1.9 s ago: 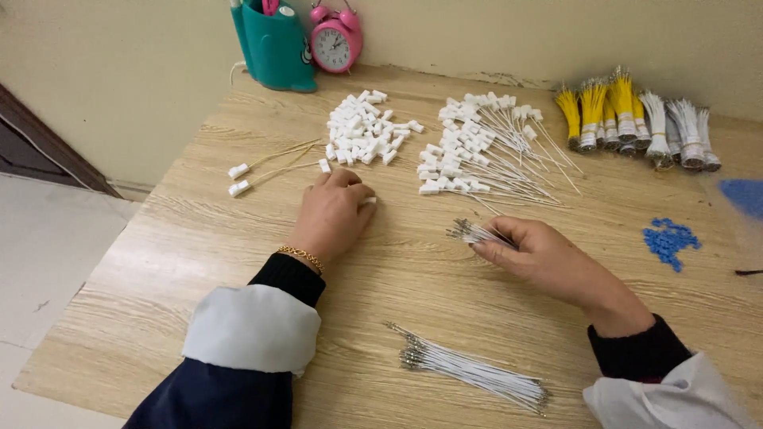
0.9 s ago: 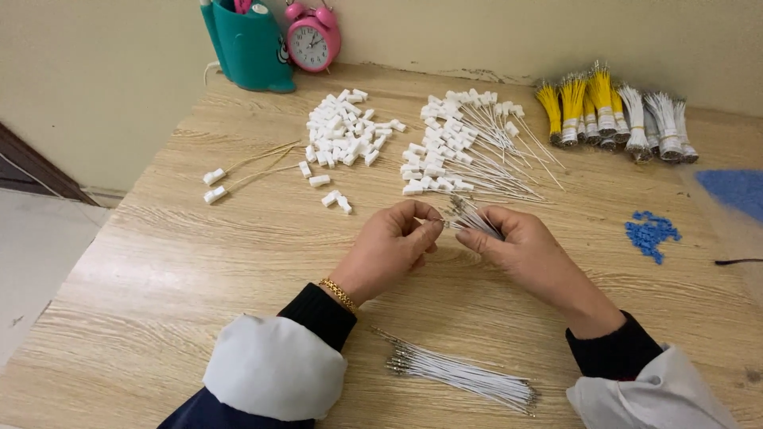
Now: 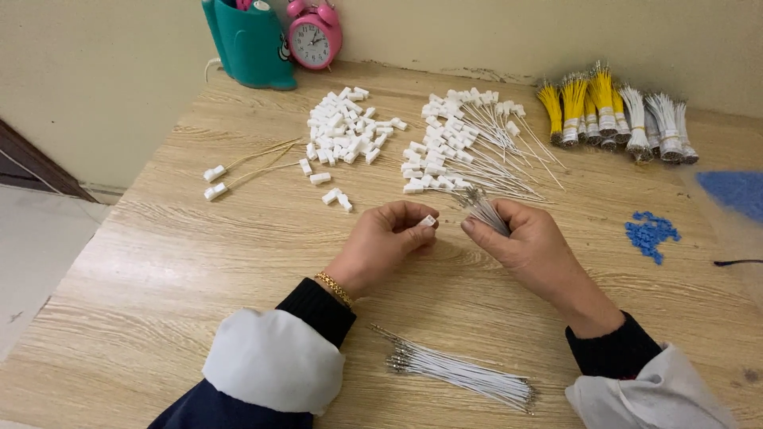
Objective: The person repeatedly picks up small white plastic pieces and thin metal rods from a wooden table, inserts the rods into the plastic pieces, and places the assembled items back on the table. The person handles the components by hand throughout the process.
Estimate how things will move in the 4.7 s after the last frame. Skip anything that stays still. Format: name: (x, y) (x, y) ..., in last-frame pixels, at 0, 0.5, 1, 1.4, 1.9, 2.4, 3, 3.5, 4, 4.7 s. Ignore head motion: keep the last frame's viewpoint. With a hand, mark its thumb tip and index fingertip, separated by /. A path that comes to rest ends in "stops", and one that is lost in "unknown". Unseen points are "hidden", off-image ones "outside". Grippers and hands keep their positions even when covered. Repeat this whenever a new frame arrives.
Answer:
bunch of white wires with metal tips: (483, 211) (480, 216) (478, 217) (475, 218) (474, 220) (468, 221) (516, 180) (473, 204) (464, 218) (461, 221)
small white plastic connector: (428, 222) (429, 224) (436, 224) (439, 226) (439, 227) (441, 228) (426, 215) (415, 204) stops
left hand: (435, 234)/(434, 219) (422, 225)/(434, 211) (429, 226)/(436, 215) (432, 224)/(438, 217) (435, 224)/(438, 218) (436, 223)/(436, 219) (427, 229)/(428, 222) (350, 208)/(354, 196) (426, 229)/(437, 221) (441, 230)/(440, 229)
right hand: (464, 223)/(469, 226) (469, 232)/(472, 229) (467, 231)/(469, 228) (466, 230)/(467, 227) (464, 232)/(466, 230) (457, 235)/(458, 231) (505, 187)/(501, 198) (471, 212)/(472, 235) (456, 228)/(459, 243) (455, 231)/(456, 247)

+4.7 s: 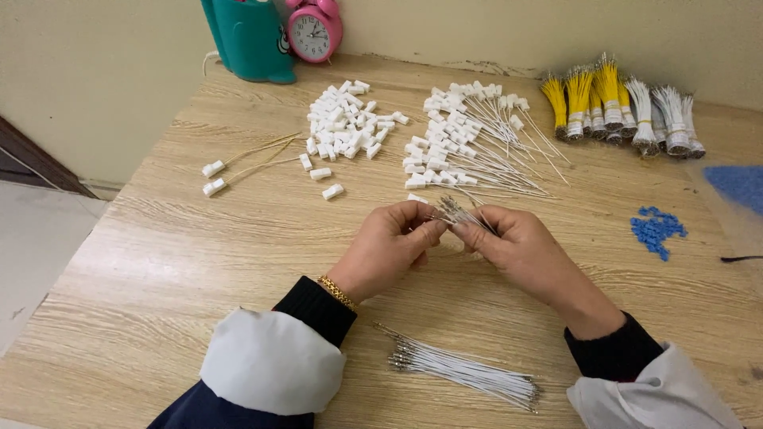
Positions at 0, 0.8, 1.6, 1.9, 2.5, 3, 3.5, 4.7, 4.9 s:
bunch of white wires with metal tips: (465, 217) (473, 208) (483, 208) (490, 205) (483, 211) (477, 212) (473, 216) (466, 209) (479, 196)
small white plastic connector: hidden hidden (429, 216) (427, 213) (434, 219) (439, 219) stops
left hand: (445, 226)/(443, 224) (441, 223)/(440, 222) (424, 223)/(438, 195) (432, 222)/(435, 201) (439, 229)/(442, 205) (433, 217)/(437, 199) (434, 216)/(434, 199) (343, 196)/(344, 188) (348, 201)/(354, 190)
right hand: (459, 227)/(460, 243) (469, 213)/(473, 231) (467, 217)/(467, 218) (470, 219)/(472, 221) (468, 222)/(469, 218) (466, 227)/(468, 225) (463, 225)/(463, 225) (470, 221)/(465, 220) (478, 202)/(472, 204)

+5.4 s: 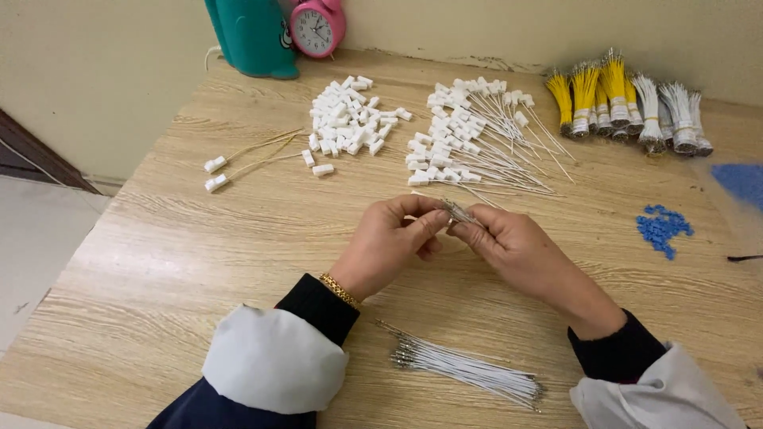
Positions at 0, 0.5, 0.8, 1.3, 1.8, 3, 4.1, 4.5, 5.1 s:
bunch of white wires with metal tips: (464, 216) (476, 209) (480, 207) (483, 202) (484, 206) (467, 215) (477, 188) (462, 214) (482, 202)
small white plastic connector: hidden hidden hidden (426, 206) (429, 205) (438, 211) (435, 234) (435, 234) hidden
left hand: (445, 214)/(447, 209) (441, 216)/(443, 211) (442, 215)/(443, 212) (428, 212)/(436, 187) (421, 190)/(421, 195) (432, 192)/(427, 209) (402, 202)/(422, 187) (447, 210)/(448, 200) (442, 207)/(447, 202)
right hand: (450, 214)/(455, 237) (463, 222)/(463, 220) (458, 218)/(458, 215) (468, 208)/(468, 215) (464, 219)/(465, 216) (455, 222)/(458, 219) (468, 199)/(458, 200) (456, 225)/(454, 243) (461, 212)/(460, 212)

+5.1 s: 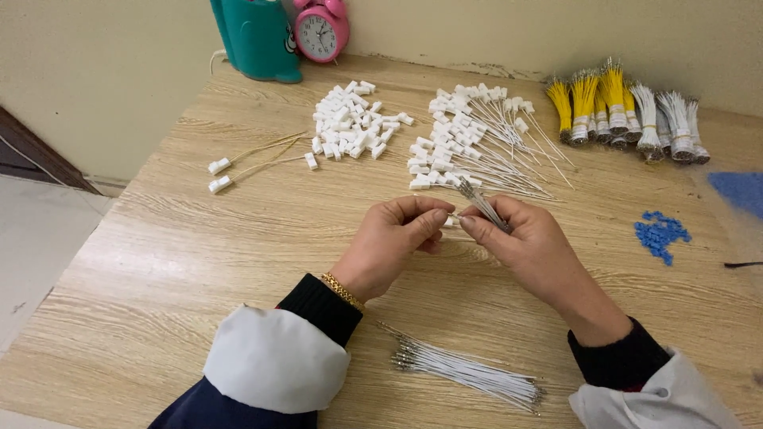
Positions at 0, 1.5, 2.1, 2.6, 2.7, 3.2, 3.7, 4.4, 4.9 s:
bunch of white wires with metal tips: (484, 207) (494, 197) (499, 202) (497, 204) (494, 203) (489, 206) (484, 208) stops
left hand: (445, 212)/(449, 207) (442, 213)/(443, 214) (433, 217)/(442, 196) (427, 208)/(437, 197) stops
right hand: (464, 217)/(463, 217) (472, 207)/(474, 217) (477, 216)/(477, 211) (477, 218)/(477, 216) stops

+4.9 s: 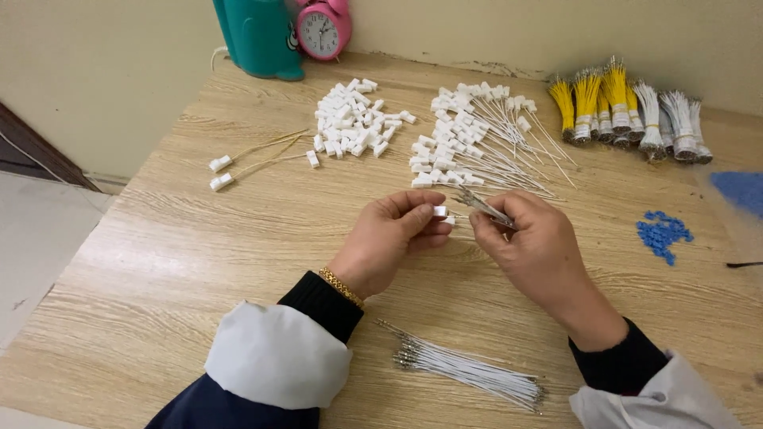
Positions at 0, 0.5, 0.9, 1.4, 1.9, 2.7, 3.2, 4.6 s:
bunch of white wires with metal tips: (485, 209) (481, 210) (477, 213) (469, 206) (460, 199) (469, 210) hidden (502, 203)
left hand: (429, 208)/(443, 199) (437, 209)/(449, 203) (439, 210)/(447, 205) (439, 208)/(442, 206) (326, 160)/(314, 149) (419, 187)/(430, 174) (460, 187)/(478, 171) (455, 214)/(456, 208)
right hand: (473, 221)/(479, 219) (469, 223)/(473, 219) (469, 220)/(472, 219) (461, 218)/(466, 224) (469, 211)/(466, 211) (474, 229)/(471, 245) (439, 262)/(450, 275) (475, 216)/(477, 213)

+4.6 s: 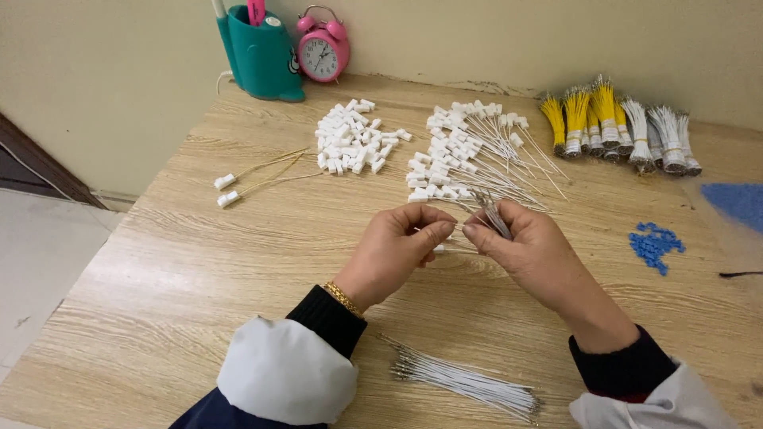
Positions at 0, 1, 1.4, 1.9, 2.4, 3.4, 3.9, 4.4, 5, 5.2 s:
bunch of white wires with metal tips: (494, 217) (490, 220) (483, 221) (476, 224) (467, 228) (484, 205) (501, 197) (499, 216) (482, 220) (481, 218)
small white plastic connector: hidden (433, 220) (440, 224) (445, 226) (445, 229) (414, 238) hidden hidden hidden hidden
left hand: (448, 228)/(450, 222) (424, 204)/(427, 207) (431, 206)/(431, 210) (439, 210)/(437, 217) (446, 211)/(438, 218) (381, 190)/(379, 191) (448, 252)/(451, 244) (435, 231)/(447, 214) (440, 229)/(442, 232) (436, 228)/(444, 218)
right hand: (468, 229)/(470, 227) (465, 232)/(469, 229) (456, 234)/(463, 232) (463, 236)/(466, 237) (456, 240)/(458, 237) (480, 214)/(471, 216) (492, 204)/(486, 212) (479, 226)/(477, 225) (466, 233)/(463, 233) (466, 229)/(463, 228)

